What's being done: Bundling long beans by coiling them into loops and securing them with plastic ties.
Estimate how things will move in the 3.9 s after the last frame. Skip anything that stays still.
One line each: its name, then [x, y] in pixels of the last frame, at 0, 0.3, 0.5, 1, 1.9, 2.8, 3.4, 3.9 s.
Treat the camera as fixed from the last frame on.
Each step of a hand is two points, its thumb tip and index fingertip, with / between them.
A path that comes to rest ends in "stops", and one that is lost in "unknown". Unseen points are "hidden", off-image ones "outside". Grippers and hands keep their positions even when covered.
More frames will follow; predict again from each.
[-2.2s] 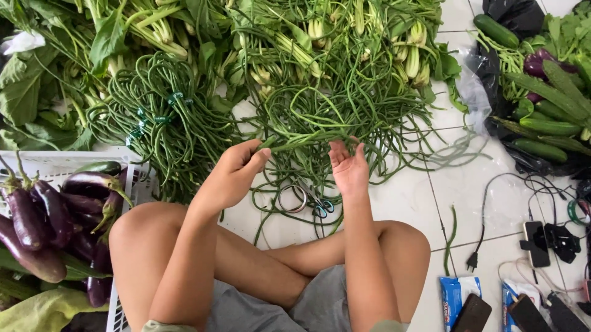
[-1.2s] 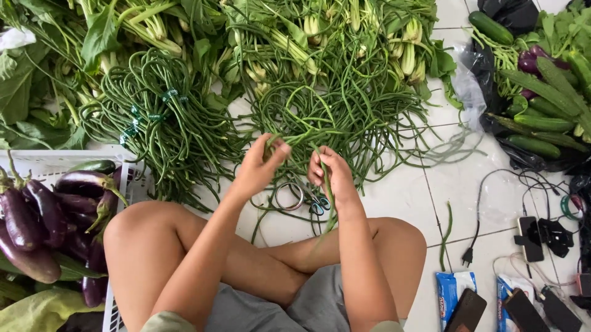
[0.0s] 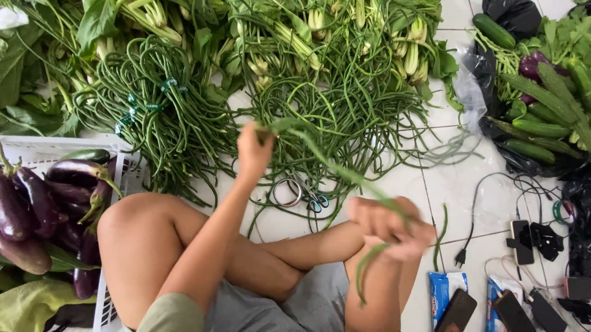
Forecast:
bunch of long beans: [272, 127] [245, 114] [255, 116] [300, 154] [199, 97] [253, 119] [316, 164] [242, 126]
left hand: [273, 133]/[264, 131] [257, 112]/[252, 114] [247, 107]/[266, 126] [298, 151]/[302, 168] [192, 113]/[213, 101] [257, 130]/[267, 118] [319, 178]/[322, 175] [243, 147]/[249, 137]
right hand: [378, 240]/[404, 233] [436, 195]/[422, 198] [432, 201]/[417, 197] [290, 169]/[284, 175] [301, 158]/[306, 141] [392, 167]/[405, 173] [377, 150]/[370, 146] [309, 159]/[311, 156]

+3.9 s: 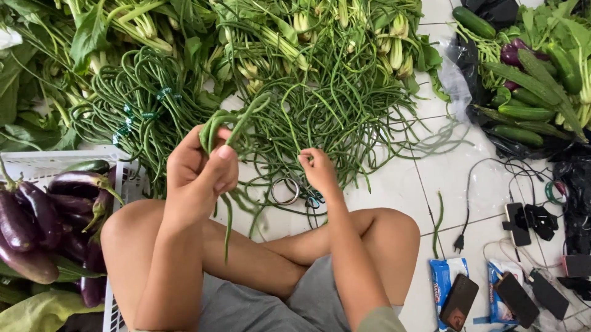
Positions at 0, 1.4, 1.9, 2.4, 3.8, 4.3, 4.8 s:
bunch of long beans: [224, 127] [253, 128] [225, 121] [235, 127] [274, 155] [291, 177] [288, 165]
left hand: [227, 147]/[232, 137] [252, 134]/[261, 147] [230, 128]/[242, 127] [238, 133]/[249, 138] [275, 173]/[281, 165] [287, 194]/[289, 181] [285, 175]/[282, 147]
right hand: [299, 158]/[302, 155] [262, 208]/[264, 202] [326, 158]/[322, 154] [331, 157]/[327, 154] [285, 171]/[322, 136] [300, 176]/[298, 169] [319, 163]/[303, 158]

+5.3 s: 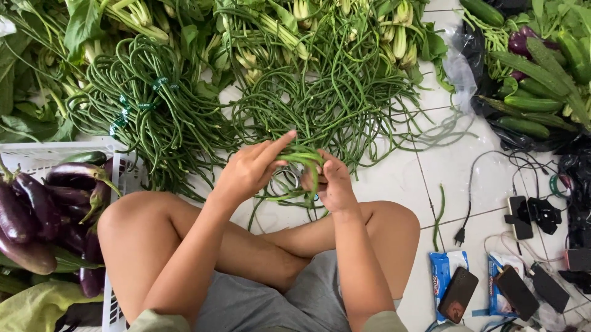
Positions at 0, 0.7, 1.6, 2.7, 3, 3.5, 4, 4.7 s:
bunch of long beans: [297, 159] [305, 146] [288, 135] [291, 134] [286, 130] [281, 131] [279, 138] [221, 121]
left hand: [285, 161]/[294, 131] [284, 151]/[298, 142] [269, 137]/[272, 143] [272, 134]/[275, 157] [264, 129]/[267, 151] [281, 141]/[275, 144] [293, 154]/[284, 153] [243, 126]/[237, 137]
right hand: [331, 159]/[319, 172] [352, 146]/[336, 159] [312, 149]/[300, 151] [315, 149]/[309, 145] [351, 142]/[305, 136] [299, 152]/[284, 140] [284, 175]/[281, 141] [277, 199]/[284, 195]

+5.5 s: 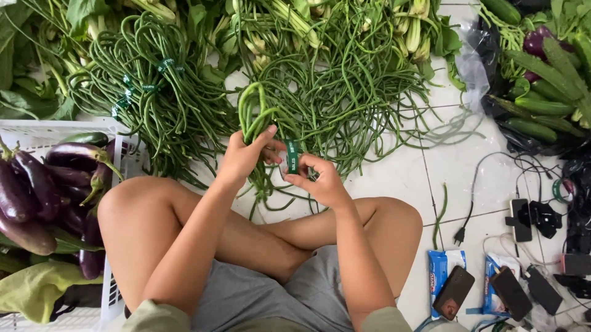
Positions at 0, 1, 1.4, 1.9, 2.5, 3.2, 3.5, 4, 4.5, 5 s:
bunch of long beans: [254, 124] [255, 129] [258, 131] [260, 133] [257, 131] [264, 140] stops
green tape roll: [290, 157] [288, 158] [290, 152] [287, 149] [285, 139] [289, 143] stops
left hand: [272, 129]/[275, 135] [284, 141]/[267, 151] [291, 149]/[265, 154] [291, 147]/[265, 152] [292, 146]/[269, 152] [297, 150]/[282, 153] [297, 151]/[276, 157] stops
right hand: [284, 179]/[301, 183] [291, 174]/[291, 172] [295, 159]/[295, 177] [290, 160]/[297, 175] [292, 158]/[299, 156] [297, 161]/[299, 163] [298, 160]/[300, 164] stops

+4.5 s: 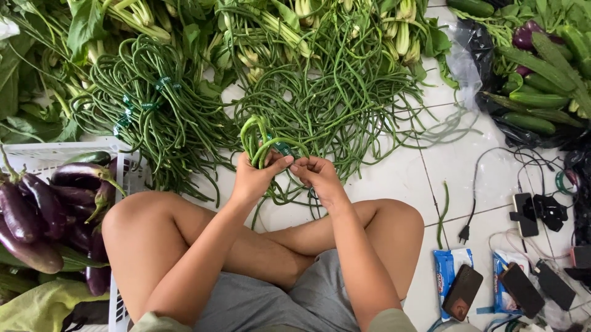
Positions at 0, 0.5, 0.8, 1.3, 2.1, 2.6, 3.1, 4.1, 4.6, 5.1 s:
bunch of long beans: [258, 149] [256, 148] [252, 148] [246, 146] [213, 133] [259, 145] [276, 157] [287, 161] [286, 161] [295, 161]
green tape roll: [282, 150] [281, 150] [280, 150] [277, 148] [269, 134] [292, 176] hidden hidden [285, 181] [290, 180]
left hand: [291, 159]/[268, 166] [290, 157]/[264, 166] [287, 155]/[261, 167] [279, 149]/[257, 163] [245, 126]/[231, 146] [275, 159]/[266, 157] [276, 182]/[269, 164] [281, 179]/[280, 161] [285, 162]/[278, 161] [283, 155]/[283, 164]
right hand: [291, 168]/[296, 169] [293, 167]/[297, 167] [292, 166]/[298, 166] [295, 161]/[298, 163] [312, 159]/[312, 163] [307, 167]/[308, 167] [277, 176]/[278, 180] [291, 166]/[283, 170] [315, 151]/[302, 150] [306, 167]/[304, 156]

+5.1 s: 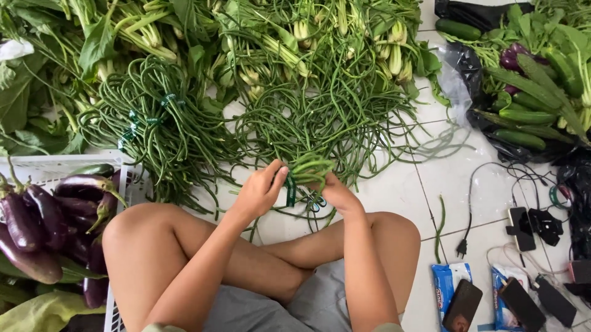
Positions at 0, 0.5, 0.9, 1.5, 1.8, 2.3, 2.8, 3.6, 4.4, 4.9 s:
bunch of long beans: [295, 172] [306, 198] [292, 210] [278, 191] [279, 185] [268, 161] [267, 161] [261, 159] [241, 156] [232, 152]
green tape roll: [291, 192] [295, 180] [307, 175] [305, 155] [303, 157] [295, 174] [294, 176] [293, 170] [266, 159] [260, 149]
blue-handled scissors: [316, 202] [316, 202] [316, 202] [316, 202] [316, 202] [316, 202] hidden hidden [311, 189] [315, 188]
left hand: [284, 167]/[283, 176] [306, 202]/[302, 200] [307, 207]/[315, 202] [300, 190]/[301, 183] [301, 185]/[284, 175] [273, 161]/[269, 165] [275, 176]/[264, 153] [266, 152]/[266, 163] [243, 144]/[233, 150] [230, 141]/[221, 147]
right hand: [306, 180]/[304, 169] [302, 172]/[298, 178] [325, 152]/[307, 159] [311, 152]/[306, 138] [312, 151]/[305, 138] [304, 170]/[295, 170] [301, 172]/[294, 172] [290, 173]/[283, 162] [308, 193]/[312, 194] [312, 199]/[322, 191]

